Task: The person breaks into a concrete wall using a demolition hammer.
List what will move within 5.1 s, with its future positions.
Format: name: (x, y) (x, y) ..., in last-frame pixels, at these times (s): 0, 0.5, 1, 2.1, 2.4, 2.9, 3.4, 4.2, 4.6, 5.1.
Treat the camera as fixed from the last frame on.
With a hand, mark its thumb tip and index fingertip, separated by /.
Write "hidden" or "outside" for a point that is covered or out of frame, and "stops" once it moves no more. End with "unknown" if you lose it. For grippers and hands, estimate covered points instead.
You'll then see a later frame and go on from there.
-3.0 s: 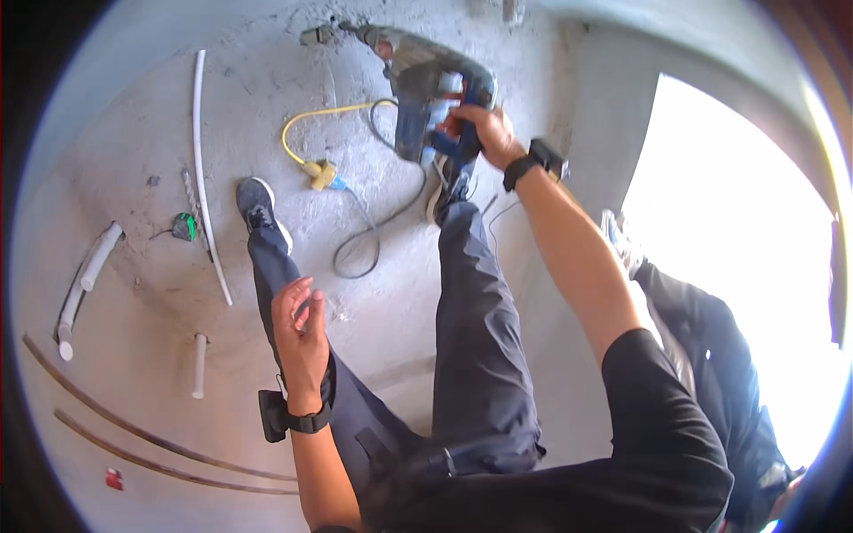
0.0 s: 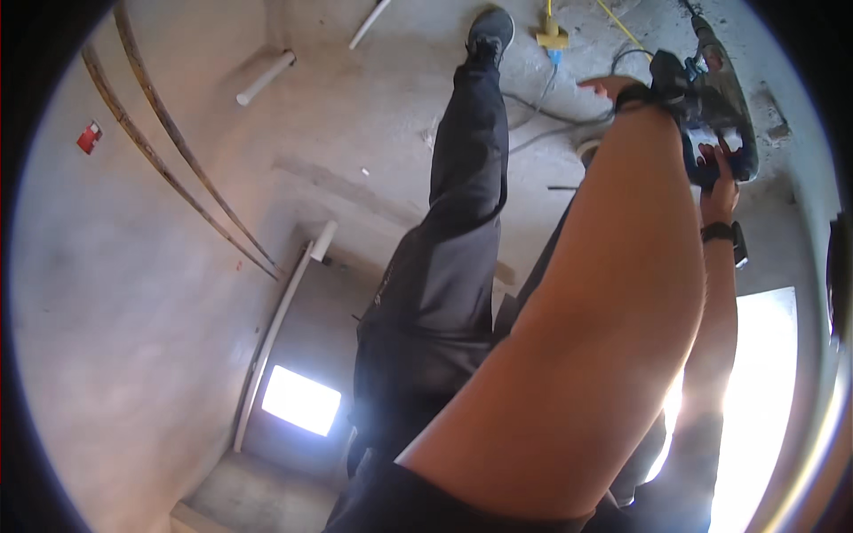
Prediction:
blue and grey demolition hammer: (710, 96) (723, 114) (694, 159) (722, 101) (705, 89) (700, 81) (712, 101) (678, 104) (694, 123) (706, 126)
left hand: (616, 134)/(618, 105) (601, 185)/(607, 153) (611, 198)/(616, 160) (663, 186)/(682, 143) (642, 154)/(658, 123) (639, 149)/(654, 125) (647, 191)/(674, 156) (631, 176)/(641, 154) (640, 205)/(653, 167) (656, 245)/(679, 210)
right hand: (719, 148)/(715, 138) (717, 143)/(711, 143) (683, 211)/(684, 206) (715, 135)/(705, 132) (693, 120)/(689, 118) (686, 106)/(678, 107) (707, 136)/(708, 132) (662, 139)/(663, 138) (676, 163)/(680, 158) (692, 186)/(700, 173)

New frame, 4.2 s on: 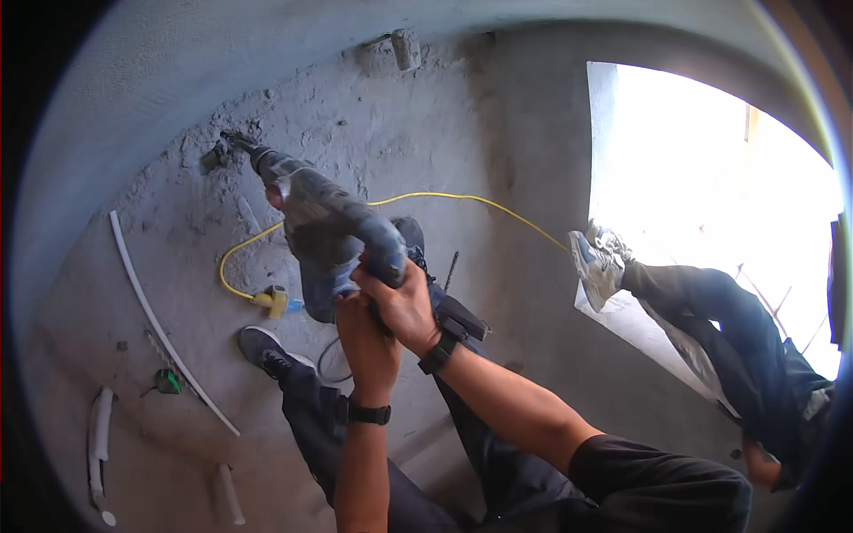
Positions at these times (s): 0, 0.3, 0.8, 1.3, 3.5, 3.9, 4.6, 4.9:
blue and grey demolition hammer: (324, 224) (334, 232) (321, 247) (238, 244) (293, 209) (277, 211) (298, 204) (343, 235)
left hand: (401, 313)/(379, 292) (425, 337)/(386, 304) (469, 354)/(431, 313) (450, 345)/(405, 303) (464, 304)/(405, 251) (451, 301)/(393, 250) (441, 320)/(402, 276) (440, 352)/(411, 311)
right hand: (358, 272)/(360, 263) (372, 299)/(372, 278) (381, 336)/(373, 299) (249, 313)/(285, 267) (323, 290)/(331, 232) (307, 282)/(311, 230) (341, 272)/(344, 224) (407, 288)/(407, 247)

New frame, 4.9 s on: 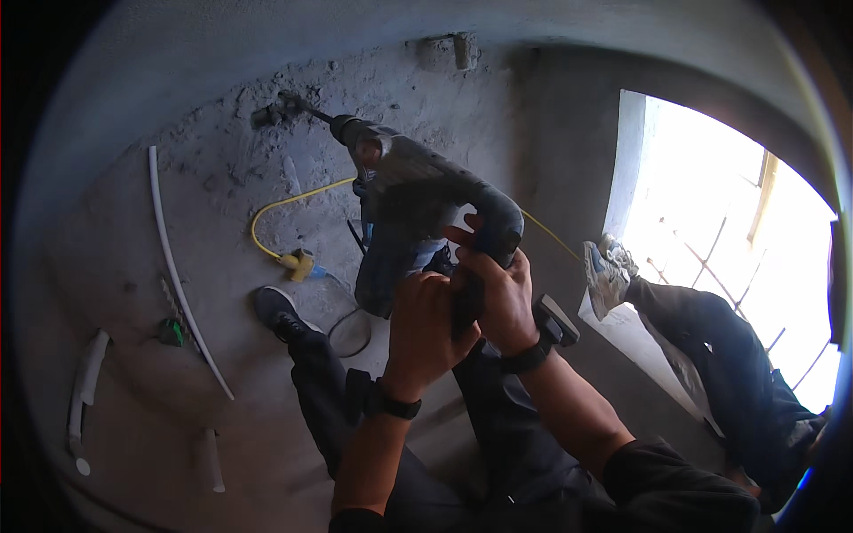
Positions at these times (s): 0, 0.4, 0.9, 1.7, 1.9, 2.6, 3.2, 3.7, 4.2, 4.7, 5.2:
blue and grey demolition hammer: (411, 197) (412, 236) (349, 256) (323, 273) (320, 275) (342, 273) (337, 279) (338, 265) (335, 264) (344, 275) (346, 270)
left hand: (478, 319)/(459, 276) (337, 280)/(315, 263) (358, 393)/(370, 319) (314, 339)/(328, 317) (310, 346)/(324, 323) (352, 345)/(370, 325) (344, 346)/(362, 328) (340, 337)/(350, 310) (344, 330)/(354, 310) (355, 342)/(365, 324) (349, 333)/(358, 323)
right hand: (467, 251)/(467, 217) (455, 278)/(452, 264) (374, 376)/(366, 313) (354, 213)/(359, 199) (358, 208)/(364, 197) (369, 192)/(372, 179) (361, 197)/(365, 186) (364, 192)/(370, 179) (362, 190)/(365, 177) (362, 197)/(367, 184) (364, 194)/(370, 184)

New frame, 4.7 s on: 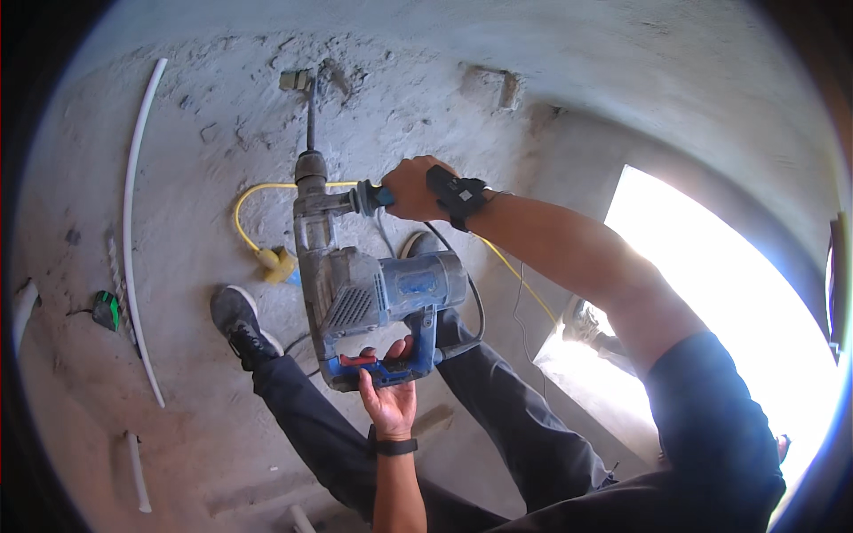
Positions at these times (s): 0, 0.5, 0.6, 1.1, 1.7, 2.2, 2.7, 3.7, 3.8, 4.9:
blue and grey demolition hammer: (355, 286) (359, 281) (357, 285) (367, 278) (358, 276) (348, 273) (350, 281) (350, 273) (355, 275) (524, 203)
left hand: (356, 367)/(370, 347) (354, 357)/(364, 345) (362, 358)/(370, 348) (385, 349)/(386, 349) (357, 338)/(366, 334) (346, 336)/(355, 328) (342, 360)/(347, 346) (369, 384)/(342, 340) (392, 394)/(357, 343) (595, 317)/(565, 245)
right hand: (392, 202)/(397, 189) (396, 200)/(400, 190) (397, 196)/(403, 187) (402, 187)/(406, 176) (395, 191)/(397, 180) (393, 187)/(395, 177) (393, 200)/(396, 189) (393, 206)/(405, 195) (396, 209)/(407, 198) (585, 266)/(574, 249)

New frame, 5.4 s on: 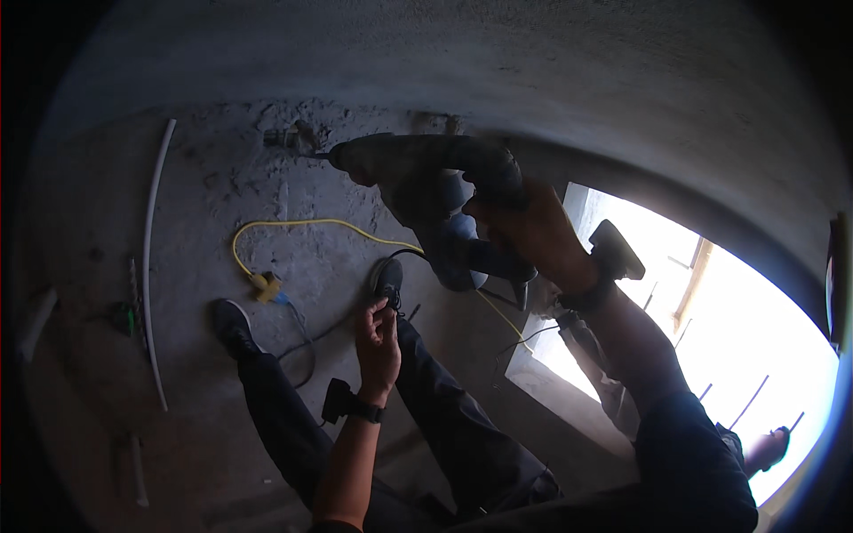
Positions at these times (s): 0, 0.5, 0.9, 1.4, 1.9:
blue and grey demolition hammer: (426, 184) (415, 176) (406, 165) stops
left hand: (391, 308)/(386, 297) (404, 312)/(403, 305) (397, 313)/(395, 304) (371, 250)/(347, 241) (401, 202)/(390, 189)
right hand: (473, 210)/(481, 205) (463, 194)/(461, 184) (453, 167)/(457, 167) (431, 163)/(431, 159) (444, 176)/(447, 171)

